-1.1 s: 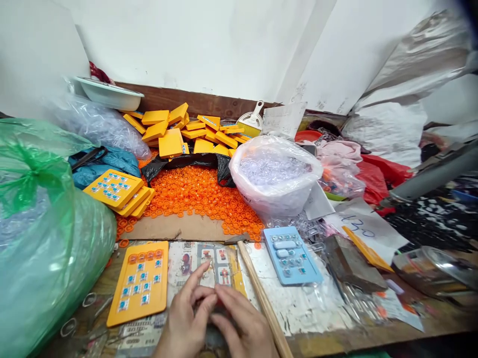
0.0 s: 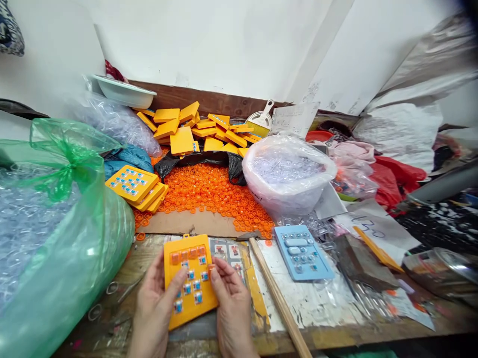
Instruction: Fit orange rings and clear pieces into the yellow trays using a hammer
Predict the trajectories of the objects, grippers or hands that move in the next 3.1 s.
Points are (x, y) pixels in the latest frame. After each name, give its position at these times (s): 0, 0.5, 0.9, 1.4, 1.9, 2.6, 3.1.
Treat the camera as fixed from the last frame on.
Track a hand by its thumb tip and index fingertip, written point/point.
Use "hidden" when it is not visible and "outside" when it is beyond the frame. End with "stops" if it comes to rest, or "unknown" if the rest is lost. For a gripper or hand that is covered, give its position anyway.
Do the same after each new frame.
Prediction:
yellow tray with blue and orange buttons: (190, 279) (217, 290) stops
hammer with wooden handle: (273, 289) (273, 289) (273, 289) (271, 284) (260, 290) (254, 300) (254, 296)
small orange ring: (211, 267) (230, 270) hidden hidden hidden hidden hidden
left hand: (176, 265)/(161, 248) (220, 277)/(209, 257) unknown
right hand: (210, 268)/(211, 259) (230, 274)/(231, 272) (242, 274)/(236, 266) (264, 282)/(265, 266) (247, 291)/(245, 287) (265, 324)/(256, 293) (270, 326)/(258, 291)

